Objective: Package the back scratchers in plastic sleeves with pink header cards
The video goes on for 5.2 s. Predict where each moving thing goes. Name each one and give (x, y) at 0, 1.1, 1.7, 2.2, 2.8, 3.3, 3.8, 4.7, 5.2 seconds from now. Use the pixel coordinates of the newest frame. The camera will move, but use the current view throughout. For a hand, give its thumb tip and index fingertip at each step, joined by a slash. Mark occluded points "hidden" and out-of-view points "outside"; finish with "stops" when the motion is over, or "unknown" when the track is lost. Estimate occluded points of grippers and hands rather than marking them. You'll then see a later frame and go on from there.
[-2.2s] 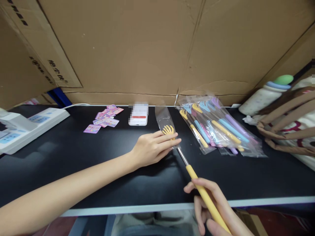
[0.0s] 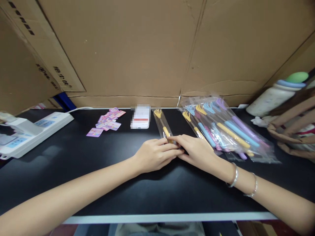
yellow back scratcher: (165, 130) (168, 129) (167, 131) (168, 132) (168, 132) (170, 132) (171, 132) (198, 130) (171, 146)
clear plastic sleeve: (165, 130) (168, 130) (167, 133) (168, 133) (168, 133) (170, 133) (171, 132) (197, 130) (163, 152)
left hand: (175, 156)/(182, 151) (172, 149)/(172, 140) (170, 145)/(171, 141) (171, 149)/(171, 144) (173, 152)/(171, 146) (171, 151)/(173, 148) (166, 149)/(177, 145) (183, 134)/(187, 125) (175, 147)/(176, 141)
right hand: (178, 150)/(170, 140) (177, 149)/(178, 145) (176, 153)/(173, 150) (174, 155)/(173, 155) (174, 156)/(174, 154) (174, 157)/(176, 155) (179, 152)/(180, 153) (250, 99)/(243, 108) (201, 119)/(197, 123)

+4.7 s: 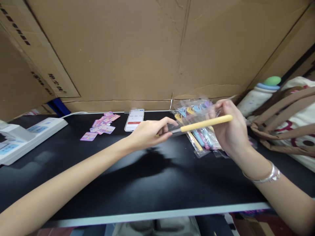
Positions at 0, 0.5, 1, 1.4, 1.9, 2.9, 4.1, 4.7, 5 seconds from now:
yellow back scratcher: (183, 129) (161, 146) (158, 150) (155, 151) (155, 155) (153, 156) (154, 158) (158, 168) (168, 165)
clear plastic sleeve: (182, 129) (154, 152) (151, 157) (148, 158) (148, 162) (148, 164) (149, 167) (157, 172) (168, 170)
left hand: (170, 134)/(174, 125) (163, 146)/(166, 141) (162, 150)/(167, 142) (163, 150)/(166, 140) (164, 154)/(167, 142) (166, 153)/(167, 141) (165, 155)/(165, 137) (164, 131)/(165, 126) (166, 127)/(165, 124)
right hand: (222, 101)/(218, 108) (188, 119)/(185, 123) (180, 125)/(177, 123) (183, 123)/(177, 122) (180, 124)/(176, 125) (178, 128)/(173, 126) (174, 131)/(174, 126) (167, 132)/(167, 129) (166, 127)/(165, 124)

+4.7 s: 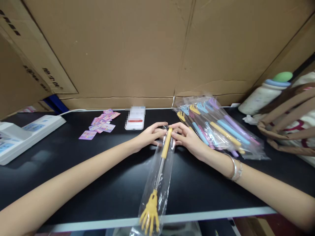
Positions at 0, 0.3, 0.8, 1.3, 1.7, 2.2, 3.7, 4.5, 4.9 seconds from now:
yellow back scratcher: (160, 169) (171, 166) (170, 164) (171, 168) (172, 168) (170, 168) (168, 170) (167, 172) (167, 173)
clear plastic sleeve: (159, 174) (172, 172) (170, 169) (172, 172) (172, 173) (170, 172) (168, 174) stops
left hand: (167, 131)/(168, 125) (169, 127)/(168, 123) (164, 123)/(163, 124) (164, 126)/(162, 126) (163, 125)/(161, 129) (163, 128)/(161, 123) (162, 126)/(163, 126) (164, 129)/(163, 126) (164, 126)/(163, 126)
right hand: (171, 132)/(170, 128) (170, 126)/(169, 123) (168, 125)/(168, 124) (169, 127)/(170, 128) (169, 127)/(170, 129) (170, 127)/(169, 128) (170, 129)/(168, 126) (168, 128)/(167, 127) (167, 129)/(167, 127)

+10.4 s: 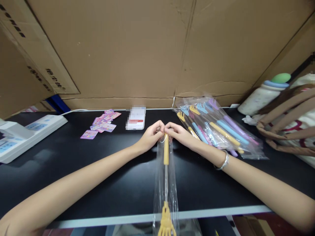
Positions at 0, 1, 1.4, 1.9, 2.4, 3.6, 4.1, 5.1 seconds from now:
yellow back scratcher: (166, 176) (168, 148) (198, 108) (207, 110) (187, 119) (166, 132) stops
clear plastic sleeve: (166, 179) (164, 156) (196, 108) (207, 108) (187, 121) (166, 133) stops
left hand: (166, 132)/(160, 132) (161, 124)/(161, 125) (164, 126)/(163, 128) (171, 142)/(173, 145) (177, 155)/(177, 158) (190, 191)/(189, 191) (189, 189)/(189, 190) (186, 184)/(189, 188)
right hand: (163, 130)/(165, 132) (181, 111)/(183, 115) (237, 76)/(236, 85) (292, 72)/(260, 77) (191, 127)/(192, 125) (180, 147)/(174, 149) (175, 135)/(173, 135) (174, 135)/(173, 135)

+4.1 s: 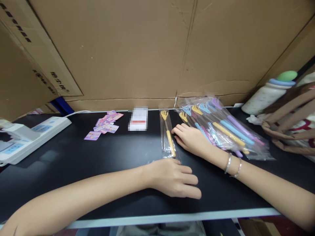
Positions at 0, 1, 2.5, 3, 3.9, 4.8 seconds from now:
yellow back scratcher: (168, 132) (168, 132) (168, 132) (168, 132) (170, 132) (184, 133)
clear plastic sleeve: (167, 134) (167, 134) (167, 134) (167, 134) (170, 132) (184, 134)
left hand: (194, 191)/(193, 192) (190, 186)/(193, 190) (190, 185)/(194, 190) (190, 186)/(194, 190) (190, 189)/(197, 193) (193, 197)/(193, 193)
right hand: (177, 135)/(176, 135) (177, 135)/(175, 135) (176, 136)/(175, 136) (177, 136)/(175, 136) (171, 153)/(165, 135) (177, 137)/(174, 134)

